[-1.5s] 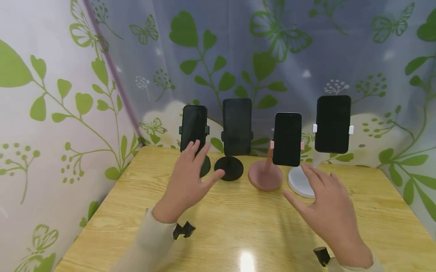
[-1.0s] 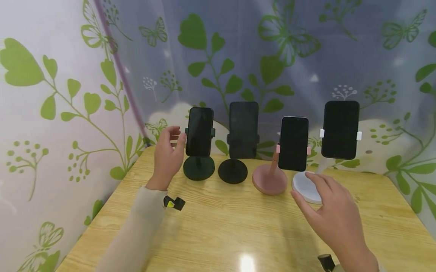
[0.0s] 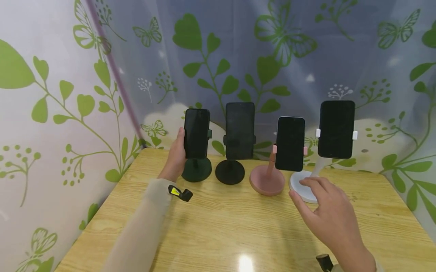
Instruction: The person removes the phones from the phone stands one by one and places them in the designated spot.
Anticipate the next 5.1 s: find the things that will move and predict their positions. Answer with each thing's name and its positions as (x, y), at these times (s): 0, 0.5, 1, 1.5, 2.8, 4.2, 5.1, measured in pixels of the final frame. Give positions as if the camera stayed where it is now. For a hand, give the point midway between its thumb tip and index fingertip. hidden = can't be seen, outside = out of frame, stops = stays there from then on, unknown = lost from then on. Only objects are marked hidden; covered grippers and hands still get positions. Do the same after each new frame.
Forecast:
dark green phone stand: (196, 164) (197, 166) (197, 170) (181, 177) (235, 241) (273, 249) (271, 246)
black smartphone in dark case: (196, 134) (196, 134) (190, 137) (174, 141) (235, 190) (270, 205) (270, 206)
left hand: (190, 131) (190, 132) (184, 137) (165, 137) (223, 176) (258, 186) (253, 184)
right hand: (291, 187) (289, 188) (290, 187) (290, 187) (290, 188) (287, 199) (285, 219)

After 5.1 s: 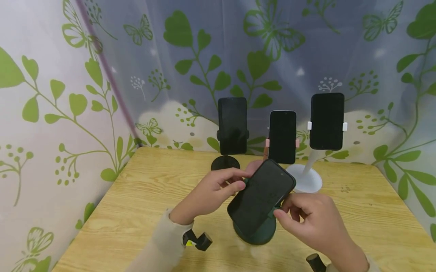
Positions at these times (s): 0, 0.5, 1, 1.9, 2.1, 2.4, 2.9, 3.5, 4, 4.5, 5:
dark green phone stand: (259, 233) (258, 234) (259, 235) (241, 223) (242, 223) (244, 223) stops
black smartphone in dark case: (262, 197) (262, 196) (262, 197) (270, 200) (271, 197) stops
left hand: (246, 178) (246, 180) (247, 180) (248, 194) (248, 195) (249, 194) (250, 195) (250, 194) (251, 195) (254, 192) (253, 190)
right hand: (277, 210) (276, 212) (278, 212) (286, 199) (286, 194) (285, 191) (290, 196) (290, 197) (290, 196) stops

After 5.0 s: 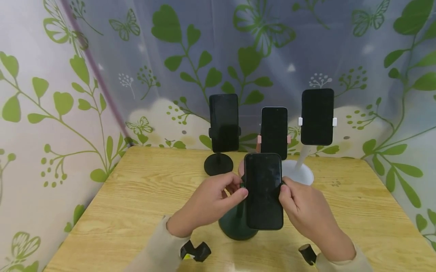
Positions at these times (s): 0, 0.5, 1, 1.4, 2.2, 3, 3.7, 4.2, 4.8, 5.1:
black smartphone in dark case: (264, 191) (264, 190) (264, 192) (264, 191) (263, 200) (265, 205) stops
left hand: (245, 188) (244, 189) (244, 192) (244, 192) (245, 194) (246, 197) (248, 194) (249, 191) (249, 198) (246, 198)
right hand: (282, 190) (281, 188) (287, 162) (282, 149) (243, 152) (247, 169) (249, 167) stops

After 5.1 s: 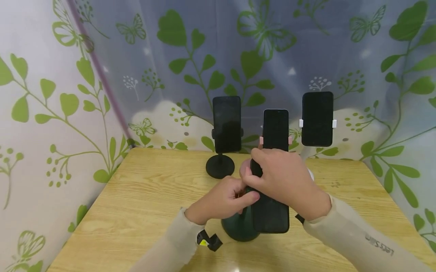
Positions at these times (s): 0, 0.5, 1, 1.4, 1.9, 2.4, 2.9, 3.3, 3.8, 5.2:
left hand: (249, 197) (248, 195) (246, 196) (247, 197) (249, 199) (250, 199) (252, 201) (251, 196) (246, 197) (257, 187)
right hand: (253, 166) (253, 167) (254, 168) (254, 169) (257, 170) (257, 172) (258, 175) (256, 178) stops

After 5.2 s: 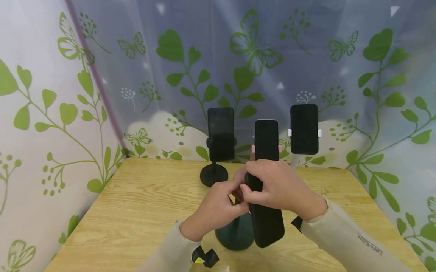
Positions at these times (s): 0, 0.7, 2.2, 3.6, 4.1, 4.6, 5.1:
dark green phone stand: (236, 228) (236, 221) (235, 221) (233, 221) (233, 221) (234, 221) (235, 217)
black smartphone in dark case: (266, 212) (269, 211) (314, 243) (307, 237) (307, 237) (298, 231) (298, 231)
right hand: (245, 181) (260, 189) (296, 213) (284, 212) (282, 213) (278, 177) (269, 174)

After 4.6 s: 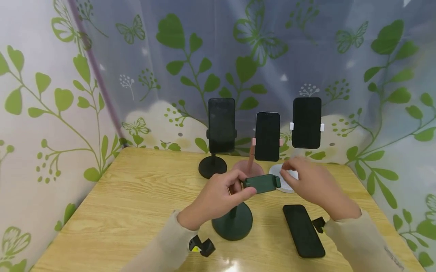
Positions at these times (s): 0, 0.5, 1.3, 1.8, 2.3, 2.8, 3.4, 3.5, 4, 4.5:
dark green phone stand: (233, 214) (235, 210) (234, 209) (234, 211) (233, 212) (237, 208) (208, 193) (195, 187) (172, 160) (176, 153)
left hand: (250, 187) (249, 185) (244, 188) (246, 190) (248, 193) (246, 185) (212, 163) (199, 156) (163, 132) (167, 132)

